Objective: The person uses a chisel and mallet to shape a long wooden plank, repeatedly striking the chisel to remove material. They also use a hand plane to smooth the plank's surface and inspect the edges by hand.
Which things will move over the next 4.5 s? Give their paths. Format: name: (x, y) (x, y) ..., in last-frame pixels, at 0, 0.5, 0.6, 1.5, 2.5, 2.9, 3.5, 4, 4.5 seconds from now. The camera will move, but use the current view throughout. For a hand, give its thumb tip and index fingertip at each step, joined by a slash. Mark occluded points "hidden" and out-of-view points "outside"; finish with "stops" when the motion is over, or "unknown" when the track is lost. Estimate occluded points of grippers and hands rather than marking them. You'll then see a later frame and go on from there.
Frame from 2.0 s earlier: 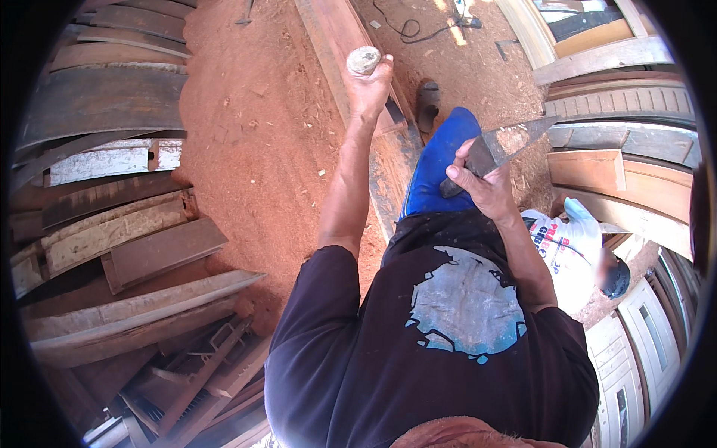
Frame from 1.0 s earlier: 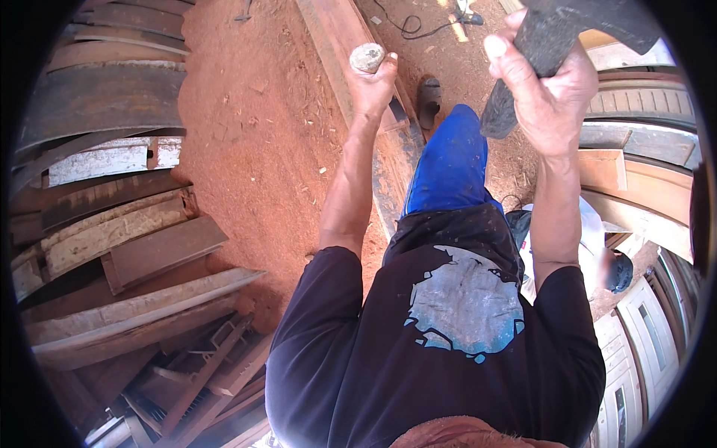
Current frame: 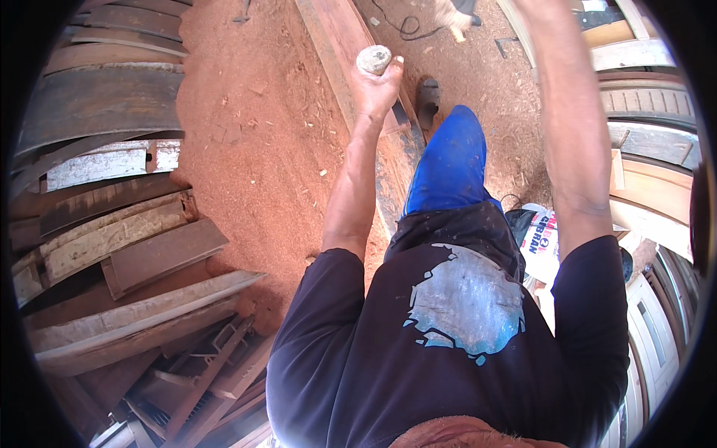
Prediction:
chisel with worn wooden handle: (374, 63) (371, 79) (376, 79) (381, 113) (367, 73) stops
hatchet with dark handle: (521, 50) (519, 57) (488, 39) (412, 93) (469, 124) (468, 128) (550, 84) (574, 76) (554, 41)
left hand: (393, 60)/(388, 65) (399, 73)/(390, 78) (405, 74)/(395, 77) (411, 91)/(388, 72) (391, 66)/(383, 71) (396, 73)/(385, 74) (393, 68)/(387, 74) stops

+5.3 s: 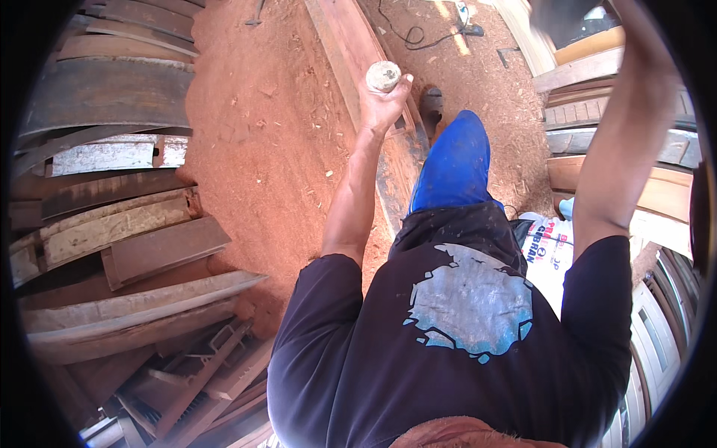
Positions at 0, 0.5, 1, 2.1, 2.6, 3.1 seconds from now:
chisel with worn wooden handle: (383, 78) (378, 92) (382, 86) (364, 112) (362, 91) (346, 83)
hatchet with dark handle: (560, 16) (403, 67) hidden (472, 92) (481, 132) (471, 129)
left hand: (411, 76)/(401, 82) (403, 76)/(395, 79) (409, 86)/(398, 90) (353, 93)/(361, 83) (366, 86)/(366, 74) (369, 74)/(365, 79)
right hand: (489, 5)/outside (434, 83)/(434, 67) outside (439, 120)/(444, 112) (445, 149)/(452, 151) (434, 149)/(441, 145)

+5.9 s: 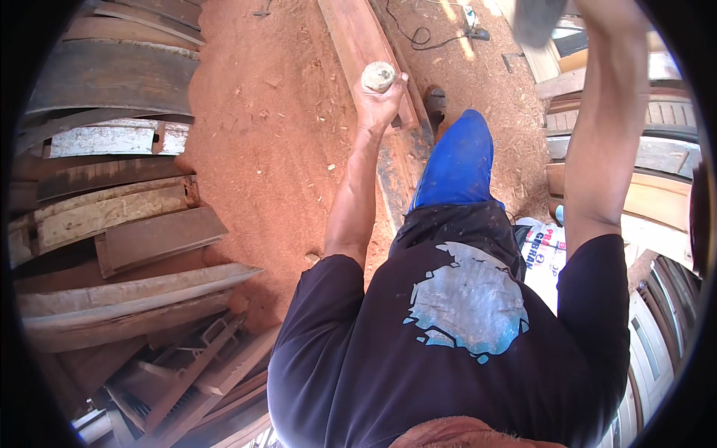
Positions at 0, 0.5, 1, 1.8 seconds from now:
chisel with worn wooden handle: (379, 78) (375, 81) (380, 103) (372, 81)
hatchet with dark handle: (538, 20) (421, 30) (413, 78) (481, 127)
left hand: (400, 76)/(391, 80) (401, 77)/(393, 85) (403, 91)/(392, 89) (399, 77)/(384, 75)
right hand: outside (434, 59)/(438, 33) (436, 99)/(438, 84) (443, 145)/(447, 132)

